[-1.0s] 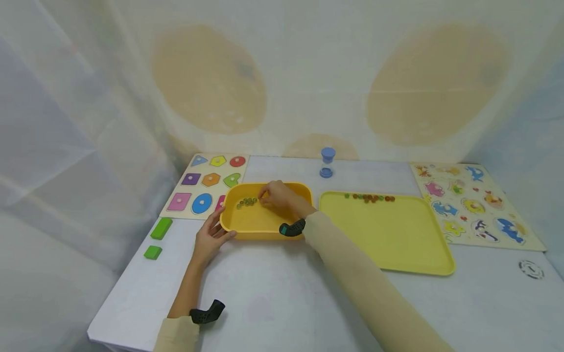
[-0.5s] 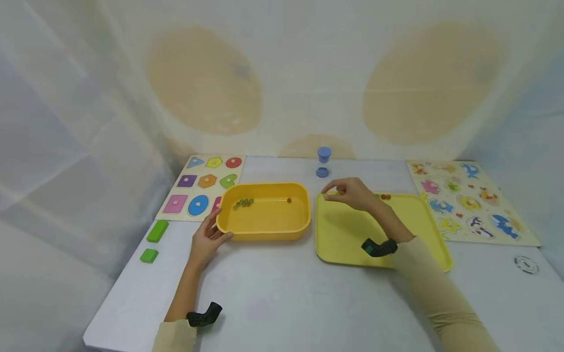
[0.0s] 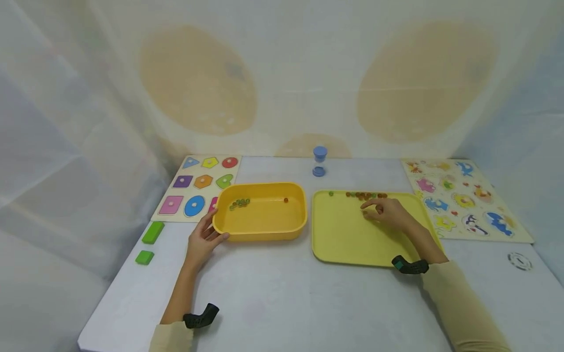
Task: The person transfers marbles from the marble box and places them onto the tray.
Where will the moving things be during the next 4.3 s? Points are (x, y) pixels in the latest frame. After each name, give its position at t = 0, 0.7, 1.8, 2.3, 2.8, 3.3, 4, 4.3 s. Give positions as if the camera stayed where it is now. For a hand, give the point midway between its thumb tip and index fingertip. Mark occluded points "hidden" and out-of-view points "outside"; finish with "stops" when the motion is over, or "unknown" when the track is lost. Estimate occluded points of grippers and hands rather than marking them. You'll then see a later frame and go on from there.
green glass marble: hidden hidden (260, 187) (354, 209) hidden hidden hidden hidden
right hand: (362, 211) (255, 187) (264, 188) (352, 207) (333, 198) (248, 191) (233, 210) (233, 211)

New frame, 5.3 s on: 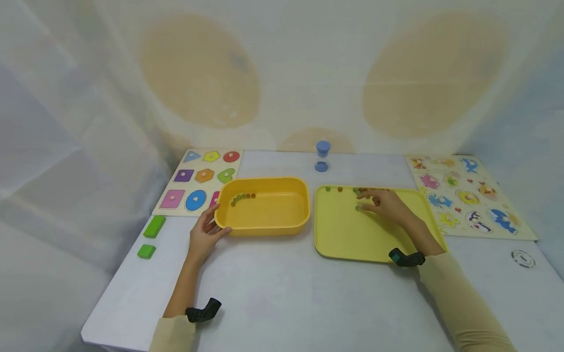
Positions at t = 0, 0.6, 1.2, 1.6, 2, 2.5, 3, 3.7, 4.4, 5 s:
green glass marble: (358, 207) (378, 205) (378, 205) (378, 205) (378, 205) (378, 205) hidden hidden hidden hidden
red-orange glass marble: (253, 196) (253, 196) (253, 196) (253, 196) (255, 200) (297, 188) (365, 212) stops
right hand: (359, 203) (278, 177) (253, 194) (255, 196) (255, 199) (297, 188) (364, 210) (294, 175) (249, 195) (250, 199)

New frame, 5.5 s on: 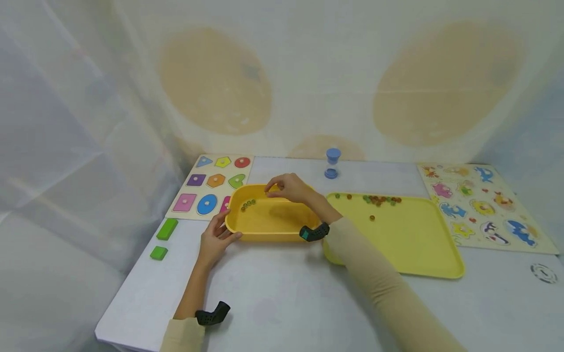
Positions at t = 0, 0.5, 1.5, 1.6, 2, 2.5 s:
amber glass marble: (267, 195) (357, 201) (373, 210) (375, 211) (381, 214) (381, 214)
right hand: (270, 195) (356, 201) (327, 179) (311, 175) (262, 186) (244, 203)

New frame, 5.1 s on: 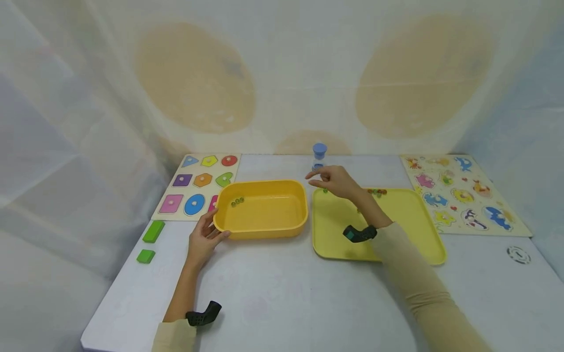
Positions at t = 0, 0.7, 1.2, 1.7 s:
green glass marble: (241, 199) (241, 199) (241, 200) (255, 190)
right hand: (309, 181) (242, 195) (244, 201) (253, 193)

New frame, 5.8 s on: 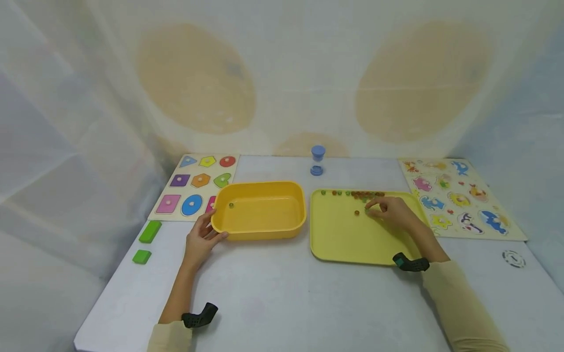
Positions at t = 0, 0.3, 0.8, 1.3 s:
right hand: (367, 209) (342, 188) (244, 187) (233, 202)

